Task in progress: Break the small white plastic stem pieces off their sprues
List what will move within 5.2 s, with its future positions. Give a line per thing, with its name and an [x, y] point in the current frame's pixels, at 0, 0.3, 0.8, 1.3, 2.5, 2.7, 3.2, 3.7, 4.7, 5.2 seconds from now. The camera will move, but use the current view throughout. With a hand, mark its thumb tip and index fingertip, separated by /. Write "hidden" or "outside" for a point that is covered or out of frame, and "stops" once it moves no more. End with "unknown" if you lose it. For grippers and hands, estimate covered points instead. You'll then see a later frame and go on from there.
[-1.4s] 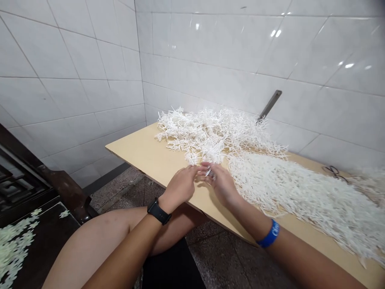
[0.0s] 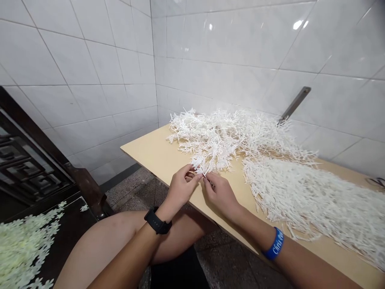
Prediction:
white plastic sprue cluster: [203, 166] [203, 167] [204, 170] [206, 174] [207, 171] [209, 169] [210, 169] [210, 170] [218, 168] [214, 166]
left hand: [203, 175]/[199, 174] [205, 177]/[203, 173] [209, 184]/[207, 179] [207, 192]/[210, 190] [210, 184]/[204, 163] [210, 184]/[207, 180] [215, 182]/[209, 191] [209, 178]/[207, 192] [214, 189]/[219, 186] [212, 172]/[204, 180]
right hand: [205, 179]/[206, 188] [205, 178]/[209, 188] [205, 172]/[205, 175] [206, 172]/[209, 179] [208, 169]/[215, 183] [212, 166]/[214, 180] [210, 170]/[213, 185] [211, 169]/[213, 183] [216, 163]/[216, 172] [211, 171]/[212, 176]

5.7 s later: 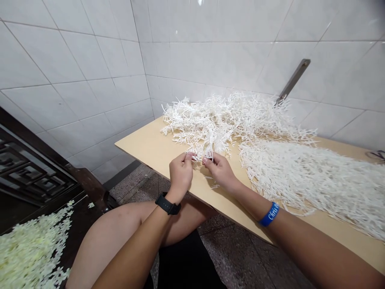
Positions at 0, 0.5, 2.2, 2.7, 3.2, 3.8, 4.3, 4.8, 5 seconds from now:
white plastic sprue cluster: [203, 155] [212, 150] [204, 156] [211, 162] [202, 162] [199, 166] [198, 168] stops
left hand: [186, 151]/[191, 157] [209, 166]/[209, 159] [197, 169]/[202, 164] [207, 160]/[205, 166] [197, 152]/[197, 158] [191, 150]/[196, 158] [202, 160]/[205, 164] [203, 161]/[206, 166] [198, 159]/[201, 164]
right hand: [205, 158]/[209, 165] [210, 152]/[211, 160] [200, 161]/[197, 172] [196, 180]/[197, 175] [237, 175]/[232, 160] [198, 167]/[202, 173] [199, 167]/[205, 177] [198, 172]/[199, 179] [199, 170]/[200, 179]

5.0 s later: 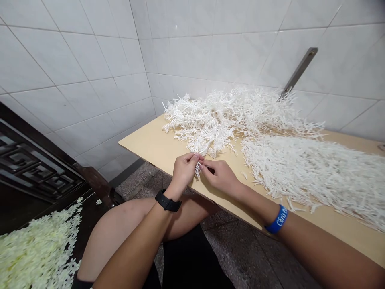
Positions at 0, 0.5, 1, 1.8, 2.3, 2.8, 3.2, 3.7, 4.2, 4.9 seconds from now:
white plastic sprue cluster: [199, 165] [201, 160] [197, 164] [194, 163] [194, 158] [187, 153] [180, 151] stops
left hand: [200, 155]/[203, 160] [202, 153]/[206, 155] [195, 152]/[198, 157] [194, 151]/[199, 156] [195, 151]/[199, 156] [185, 147]/[190, 150] [178, 145]/[182, 147] [176, 144]/[179, 146] [178, 144]/[180, 145] [179, 144]/[181, 147]
right hand: [200, 167]/[202, 176] [225, 162]/[219, 163] [198, 171]/[205, 182] [193, 172]/[198, 182] [228, 172]/[223, 174] [223, 169]/[217, 157] [246, 166]/[243, 156] [238, 142]/[236, 146] [255, 119]/[257, 128] [244, 127]/[239, 127]

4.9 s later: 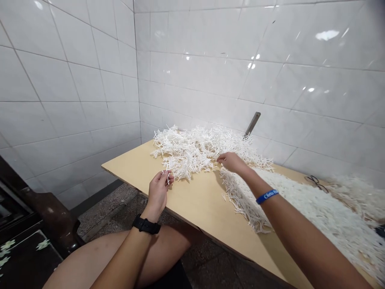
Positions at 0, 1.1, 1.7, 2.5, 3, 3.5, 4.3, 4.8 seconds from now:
white plastic sprue cluster: [168, 175] [169, 175] [176, 172] hidden hidden hidden hidden hidden
small white plastic stem sprig: hidden hidden hidden [202, 182] [207, 183] [210, 185] [213, 191] [215, 189]
left hand: [170, 170]/[171, 172] [171, 171]/[171, 173] [178, 175]/[179, 177] [179, 175]/[183, 175] [203, 181]/[204, 183] [206, 174]/[205, 183] [186, 157]/[184, 157] [200, 183]/[197, 178]
right hand: [221, 158]/[218, 158] [220, 167]/[217, 170] [228, 136]/[223, 131] [202, 176]/[202, 187] [210, 183]/[206, 189] [205, 188]/[210, 200] [210, 194]/[203, 196] [214, 193]/[207, 187]

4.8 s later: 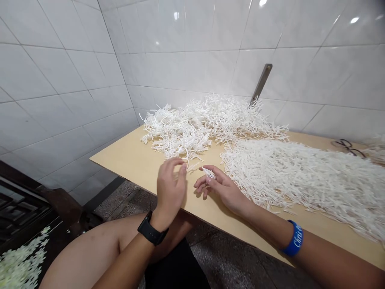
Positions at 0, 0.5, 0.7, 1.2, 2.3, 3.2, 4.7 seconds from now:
small white plastic stem sprig: [208, 173] [207, 188] [225, 201] [259, 176] [266, 174] [272, 177] hidden
left hand: [188, 168]/[187, 162] [205, 178]/[208, 182] [206, 184]/[205, 192] [236, 174]/[240, 171] [250, 168]/[254, 166] [246, 163]/[248, 160] [202, 187]/[210, 184]
right hand: [205, 178]/[199, 171] [206, 182]/[208, 191] [222, 194]/[237, 205] [257, 171]/[254, 170] [265, 174]/[267, 183] [270, 177]/[275, 191] unknown

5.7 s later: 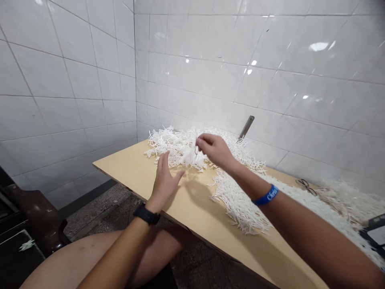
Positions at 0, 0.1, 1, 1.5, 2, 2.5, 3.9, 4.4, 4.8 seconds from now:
tangled bunch of white plastic sprues: [195, 159] [195, 148] [216, 137] [217, 137] [194, 140] [191, 144] [165, 135] [160, 167] [136, 197]
left hand: [184, 171]/[171, 153] [185, 163]/[169, 144] [201, 136]/[207, 127] [205, 119]/[207, 117] [195, 120]/[194, 127] [190, 126]/[189, 133] [166, 128]/[166, 129] [161, 138]/[159, 141] [152, 150]/[153, 160]
right hand: [199, 142]/[199, 150] [201, 126]/[201, 132] [239, 94]/[241, 102] [231, 97]/[227, 103] [194, 134]/[192, 127] [192, 129]/[191, 136] [167, 119]/[165, 118] [164, 120]/[168, 120] [179, 125]/[181, 123]

